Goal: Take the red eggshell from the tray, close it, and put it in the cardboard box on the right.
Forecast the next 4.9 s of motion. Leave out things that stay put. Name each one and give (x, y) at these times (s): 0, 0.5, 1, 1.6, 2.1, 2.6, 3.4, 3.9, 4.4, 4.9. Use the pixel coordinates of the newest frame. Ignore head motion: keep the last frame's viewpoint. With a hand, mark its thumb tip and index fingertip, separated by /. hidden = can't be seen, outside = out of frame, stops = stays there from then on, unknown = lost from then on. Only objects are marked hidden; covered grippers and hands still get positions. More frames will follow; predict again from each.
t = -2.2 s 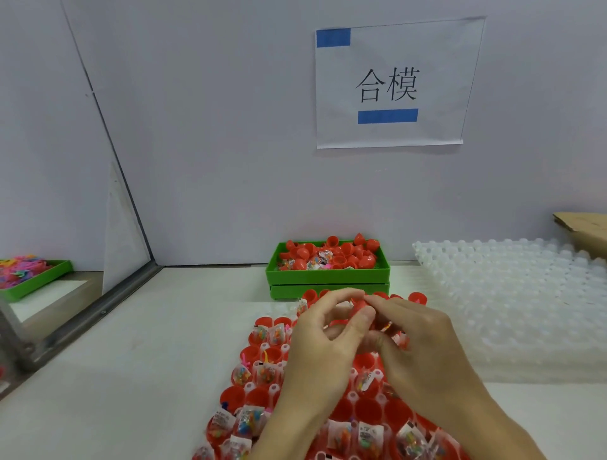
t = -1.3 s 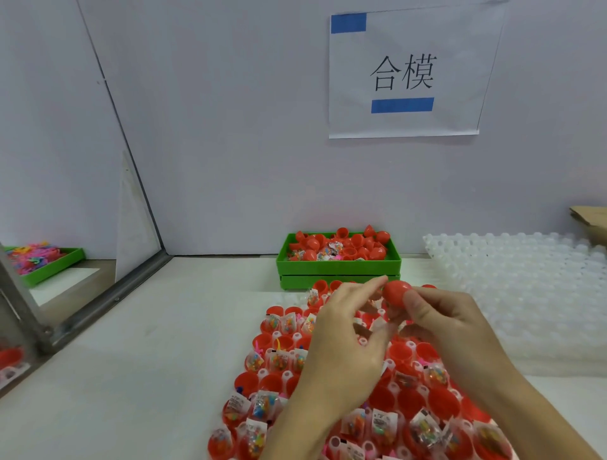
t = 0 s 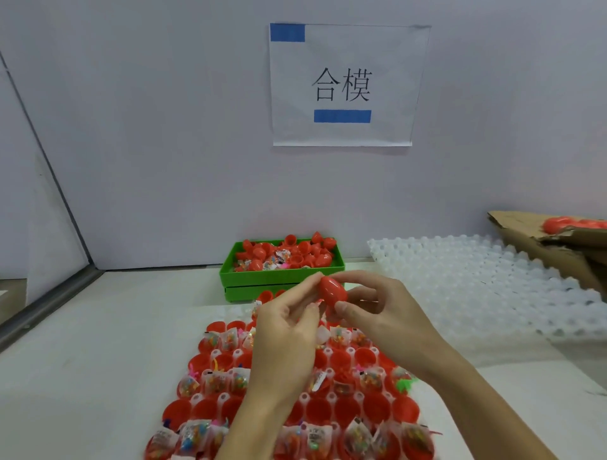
red plastic eggshell: (332, 292) (461, 216) hidden hidden hidden hidden hidden hidden hidden hidden
red plastic eggshell: (262, 303) (262, 303) (262, 303) (262, 303) hidden hidden (326, 316) (327, 340) (337, 358) (336, 358)
left hand: (314, 299)/(326, 265) (309, 301)/(323, 278) (308, 299)/(329, 282) (286, 324)/(313, 329) (237, 306)/(263, 300) (237, 296)/(264, 289) (343, 329)/(329, 306) (336, 359)/(321, 311) (345, 372)/(342, 320) (342, 370)/(334, 348)
right hand: (332, 302)/(323, 274) (459, 219)/(448, 223) (512, 224)/(506, 217) (305, 279)/(290, 280) (270, 296)/(263, 300) (275, 286)/(274, 296) (341, 328)/(335, 329) (337, 339)/(327, 315) (335, 348)/(326, 349) (335, 353)/(326, 356)

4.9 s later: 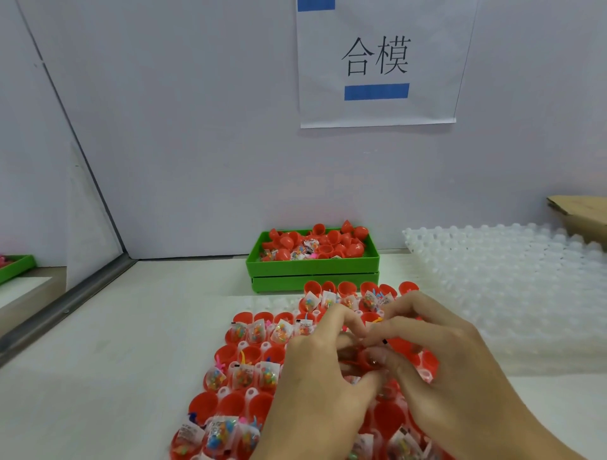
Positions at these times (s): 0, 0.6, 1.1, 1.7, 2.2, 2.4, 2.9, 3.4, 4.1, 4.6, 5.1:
red plastic eggshell: (374, 357) (359, 336) (359, 325) (372, 321) stops
left hand: (384, 371)/(376, 345) (379, 353)/(368, 342) (373, 334)/(367, 331) (370, 338)/(360, 345) (367, 338)/(372, 343) (371, 334)/(369, 337) (370, 335)/(370, 301) (372, 339)/(375, 301) (383, 354)/(374, 300) (380, 346)/(374, 308) (378, 346)/(372, 311)
right hand: (375, 352)/(366, 354) (369, 325)/(348, 309) (375, 316)/(356, 296) (389, 332)/(373, 297) (375, 341)/(369, 312) (382, 345)/(370, 306) (382, 345)/(372, 305) (383, 340)/(374, 305) (386, 343)/(377, 300) stops

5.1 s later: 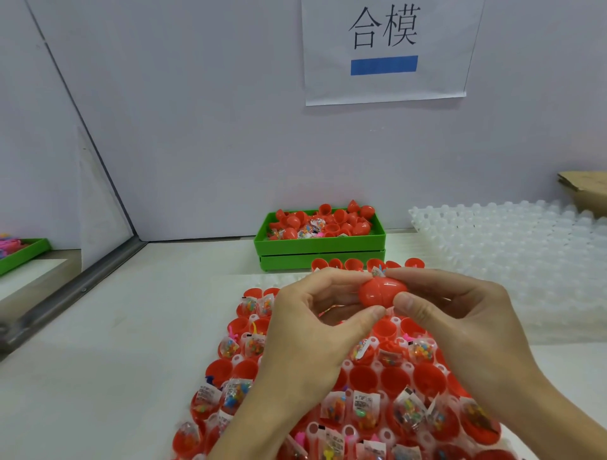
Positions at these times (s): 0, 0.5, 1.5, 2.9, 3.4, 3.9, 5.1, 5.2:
red plastic eggshell: (382, 292) (380, 297) (380, 312) (372, 312) (381, 307) (374, 299) stops
left hand: (385, 313)/(380, 279) (383, 316)/(376, 283) (378, 328)/(384, 295) (366, 321)/(379, 298) (409, 335)/(387, 285) (387, 307)/(372, 272) (364, 281)/(397, 299) (367, 280)/(399, 306)
right hand: (396, 304)/(388, 268) (393, 308)/(386, 273) (384, 319)/(378, 298) (379, 316)/(373, 304) (370, 304)/(355, 286) (377, 295)/(352, 286) (359, 324)/(352, 270) (375, 308)/(358, 276)

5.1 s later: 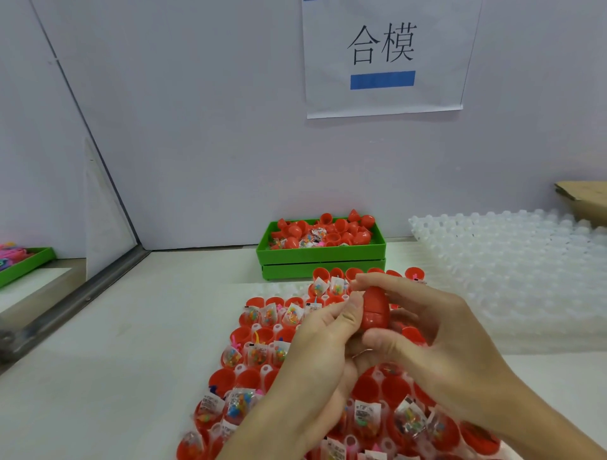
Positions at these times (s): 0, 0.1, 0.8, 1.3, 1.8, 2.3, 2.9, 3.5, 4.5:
red plastic eggshell: (375, 310) (376, 311) (377, 299) (376, 303) (374, 313) (374, 315) (382, 324) (380, 312) (407, 289)
left hand: (364, 292)/(396, 309) (367, 290)/(399, 316) (375, 307)/(373, 285) (369, 310)/(372, 290) (369, 321)/(378, 303) (367, 328)/(371, 316) (417, 348)/(381, 328) (394, 308)/(405, 302) (430, 296)/(430, 274)
right hand: (360, 334)/(352, 281) (375, 318)/(358, 287) (386, 313)/(377, 283) (388, 316)/(378, 283) (379, 324)/(374, 296) (388, 327)/(367, 308) (387, 324)/(362, 300) (385, 297)/(354, 296) (422, 269)/(376, 284)

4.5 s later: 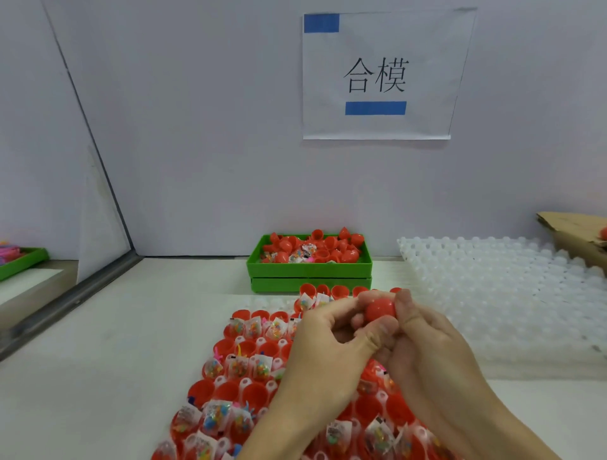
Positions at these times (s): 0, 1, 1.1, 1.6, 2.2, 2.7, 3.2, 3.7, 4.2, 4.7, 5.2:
red plastic eggshell: (380, 312) (369, 328) (368, 331) (374, 326) (375, 327) (373, 323) (310, 291) (367, 330) (378, 333) (378, 330) (347, 319)
left hand: (400, 320)/(402, 299) (377, 341)/(373, 326) (372, 340)/(374, 326) (381, 334)/(384, 319) (375, 322)/(378, 312) (380, 331)/(388, 307) (304, 287)/(329, 296) (371, 320)/(382, 339) (357, 340)/(387, 301) (389, 346)/(394, 311) (373, 331)/(357, 303)
right hand: (396, 293)/(353, 305) (379, 334)/(379, 333) (377, 335)/(378, 335) (354, 331)/(350, 315) (378, 318)/(352, 305) (390, 310)/(361, 300) (401, 305)/(374, 302) (355, 355)/(351, 300) (376, 337)/(358, 312) (394, 343)/(349, 328) (373, 323)/(359, 317)

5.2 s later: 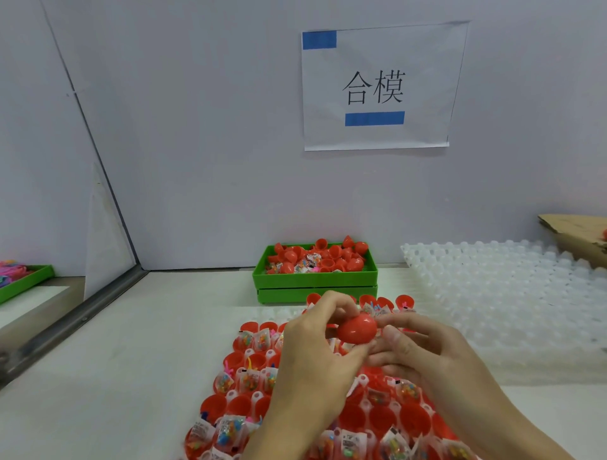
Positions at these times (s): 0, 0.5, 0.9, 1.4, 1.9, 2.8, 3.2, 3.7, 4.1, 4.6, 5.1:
red plastic eggshell: (358, 329) (371, 331) (360, 329) (351, 317) (469, 242) outside hidden hidden hidden hidden hidden
red plastic eggshell: (312, 302) (312, 302) (312, 302) (312, 302) (312, 302) (312, 302) (312, 302) (312, 302) (310, 296) (323, 290) (345, 301)
left hand: (384, 340)/(367, 312) (393, 342)/(390, 310) (386, 333)/(380, 310) (363, 321)/(357, 289) (412, 283)/(407, 254) (408, 291)/(416, 277) (367, 298)/(380, 304) (347, 306)/(361, 308) unknown
right hand: (384, 332)/(369, 326) (390, 334)/(376, 315) (375, 330)/(367, 318) (346, 316)/(333, 327) (473, 241)/(456, 245) (521, 241)/(513, 232) (364, 267)/(350, 267) unknown

